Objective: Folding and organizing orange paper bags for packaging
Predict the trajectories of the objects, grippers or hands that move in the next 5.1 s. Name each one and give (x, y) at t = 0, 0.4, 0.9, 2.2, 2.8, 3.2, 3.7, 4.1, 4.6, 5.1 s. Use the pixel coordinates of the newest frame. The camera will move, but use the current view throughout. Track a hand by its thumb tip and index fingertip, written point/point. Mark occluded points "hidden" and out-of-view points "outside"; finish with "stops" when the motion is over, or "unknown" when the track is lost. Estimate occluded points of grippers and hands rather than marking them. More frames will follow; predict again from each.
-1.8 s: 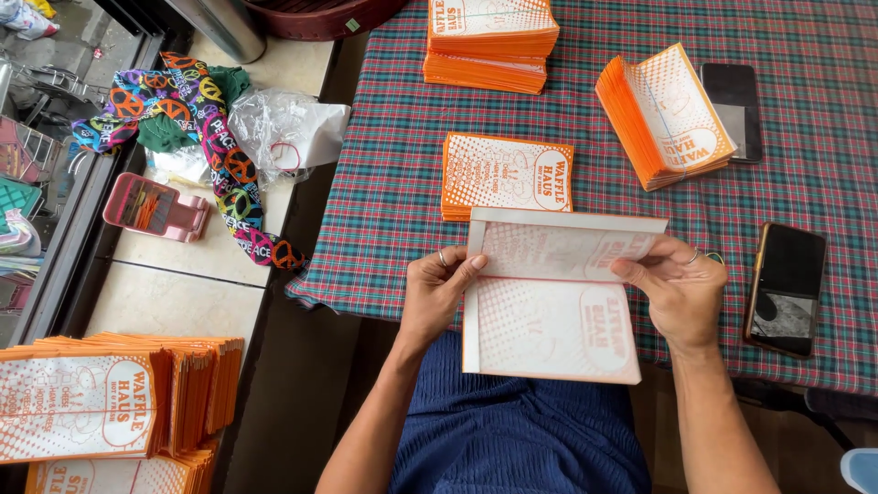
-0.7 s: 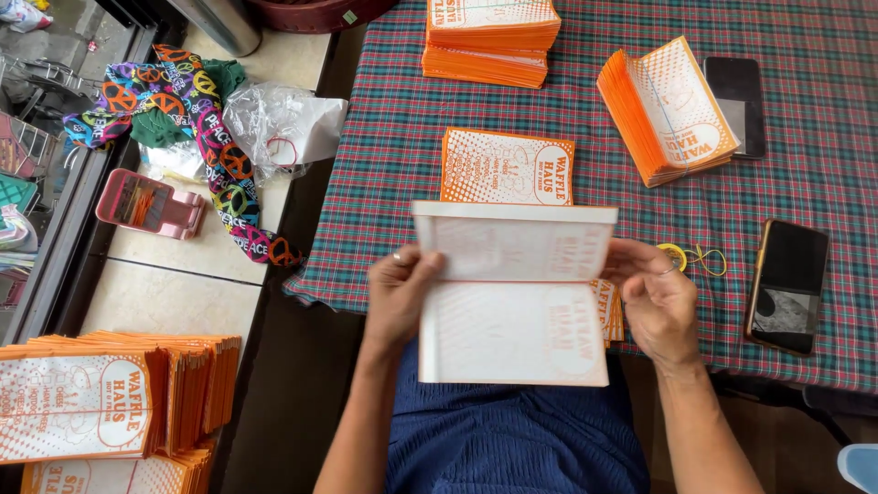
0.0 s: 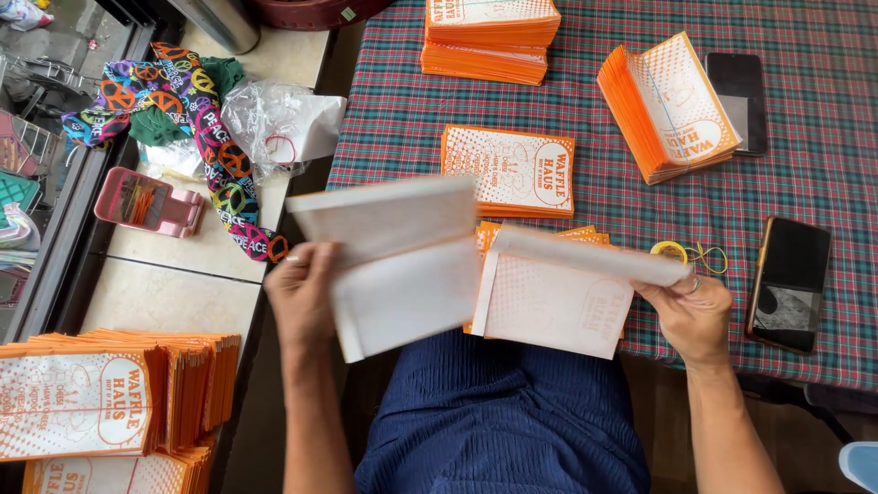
orange and white paper bag: (394, 263) (448, 260) (545, 284) hidden hidden hidden hidden hidden hidden hidden
orange and white paper bag: (509, 169) (509, 169) (507, 167) (545, 294) (557, 288) (584, 291) hidden hidden hidden hidden
orange and white paper bag: hidden hidden hidden hidden (395, 278) (468, 299) (537, 297) (553, 281) hidden hidden
orange and white paper bag: hidden hidden hidden hidden hidden hidden hidden (348, 237) (558, 269) (532, 284)
left hand: (332, 246)/(338, 254) (372, 241)/(372, 249) (471, 262)/(501, 270) (476, 261)/(479, 261) (328, 243)/(335, 253) (390, 252)/(390, 261) (459, 261)/(462, 265) (273, 249)/(281, 254) (486, 247)/(495, 232) (464, 264)/(493, 281)
right hand: (634, 285)/(640, 260) (615, 278)/(585, 278) (563, 221)/(561, 197) (610, 272)/(626, 253) (641, 279)/(634, 282) (617, 284)/(604, 263) (614, 282)/(622, 257) (616, 293)/(597, 300) (622, 209)/(607, 204) (561, 215)/(555, 203)

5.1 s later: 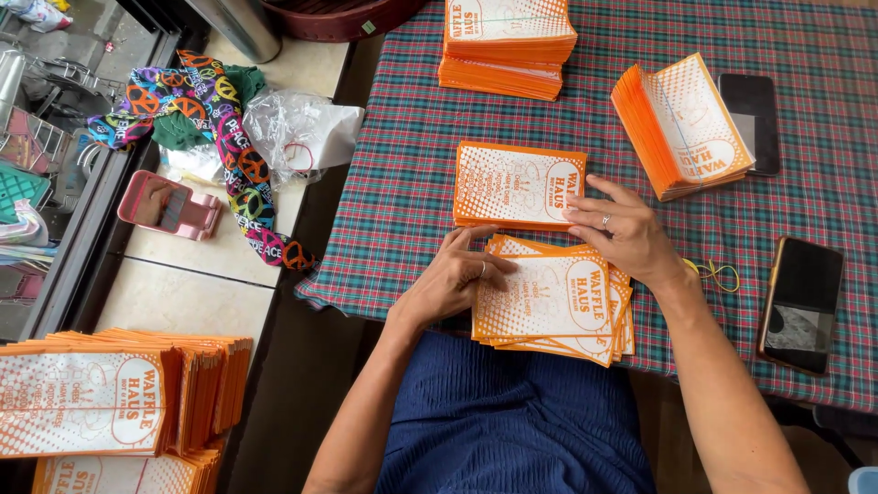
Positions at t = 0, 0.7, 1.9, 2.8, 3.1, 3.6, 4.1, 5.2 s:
orange and white paper bag: (520, 184) (545, 244) (559, 297) hidden hidden hidden hidden hidden
orange and white paper bag: hidden hidden hidden hidden (461, 307) (408, 273) (549, 295) (546, 306)
orange and white paper bag: hidden (526, 186) (526, 186) (526, 186) (526, 186) (526, 186) (526, 186) (552, 267)
left hand: (475, 273)/(503, 290) (472, 232)/(474, 204) (479, 262)/(492, 270) (480, 273)/(484, 274) (447, 271)/(451, 270) (329, 254)/(332, 260) (498, 261)/(520, 261) (493, 267)/(502, 246)
right hand: (572, 227)/(566, 215) (615, 226)/(621, 220) (632, 276)/(645, 248) (621, 300)/(635, 286) (636, 291)/(639, 273) (621, 294)/(592, 299) (607, 213)/(600, 204) (627, 235)/(632, 231)

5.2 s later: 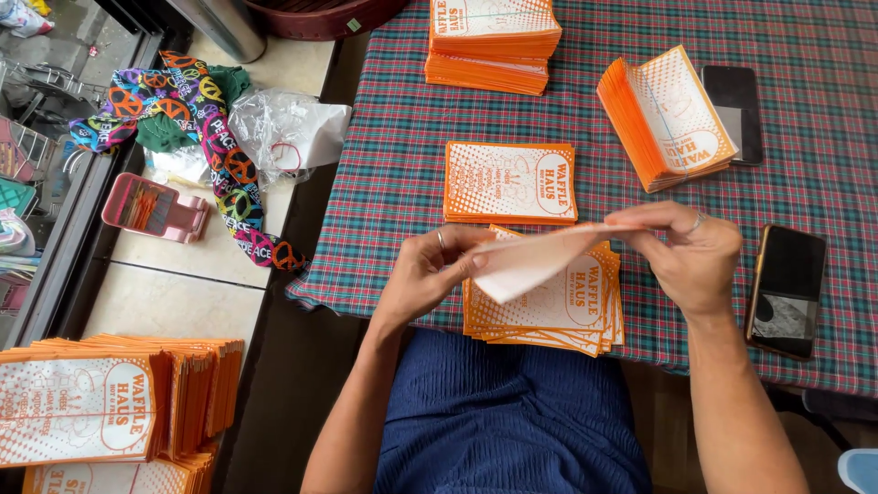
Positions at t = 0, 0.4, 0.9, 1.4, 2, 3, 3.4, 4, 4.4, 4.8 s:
orange and white paper bag: (542, 258) (565, 286) (572, 284) (754, 309) (599, 275) (560, 293) hidden hidden hidden hidden
orange and white paper bag: hidden hidden (420, 280) (514, 273) hidden hidden hidden hidden hidden hidden
orange and white paper bag: hidden hidden hidden hidden hidden (354, 244) (536, 279) (546, 292) stops
orange and white paper bag: (510, 181) (510, 181) (510, 181) (510, 181) (510, 181) (510, 181) (510, 181) (510, 181) (510, 189) (538, 251)
left hand: (484, 261)/(493, 240) (486, 258)/(491, 255) (367, 251)/(371, 259) (440, 242)/(445, 247) (503, 264)/(519, 235) (280, 252)/(288, 258) (460, 260)/(462, 253) (474, 258)/(495, 265) (424, 228)/(438, 208) (473, 237)/(465, 193)
right hand: (616, 226)/(620, 222) (617, 258)/(634, 239) (641, 263)/(646, 254) (766, 271)/(789, 264) (664, 265)/(678, 240) (633, 278)/(620, 284) (665, 286)/(623, 246) (606, 226)/(589, 213) (570, 210)/(565, 208) (613, 235)/(621, 229)

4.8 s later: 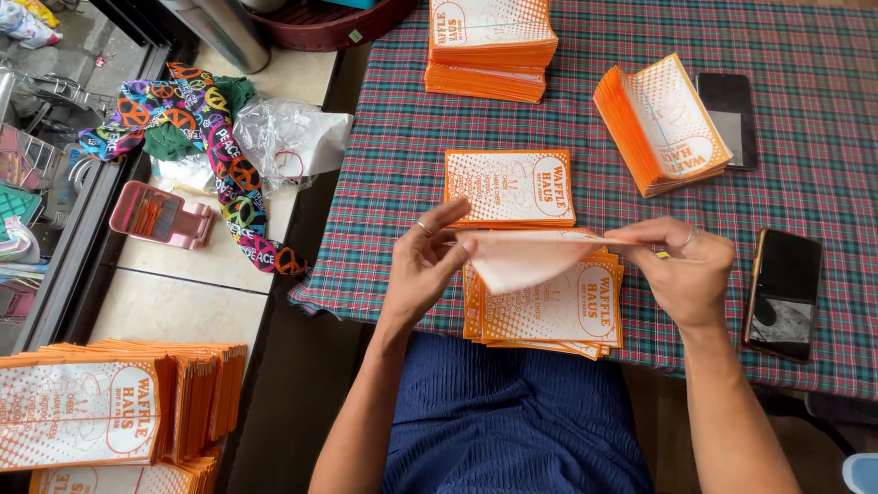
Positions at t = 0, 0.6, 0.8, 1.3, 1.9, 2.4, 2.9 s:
orange and white paper bag: (535, 255) (568, 291) (567, 301) (561, 297) hidden hidden hidden
orange and white paper bag: hidden hidden hidden (384, 255) (547, 309) (580, 279) (602, 301)
orange and white paper bag: hidden hidden hidden hidden hidden (430, 271) (495, 270)
left hand: (473, 243)/(466, 200) (495, 268)/(497, 273) (487, 268)/(484, 286) (321, 251)/(322, 271) (474, 277)/(472, 278) (385, 259)/(384, 267) (428, 253)/(432, 248)
right hand: (611, 240)/(619, 234) (627, 273)/(644, 265) (627, 277)/(639, 259) (630, 282)/(614, 290) (603, 278)/(621, 271) (652, 278)/(665, 256) (629, 270)/(605, 265)

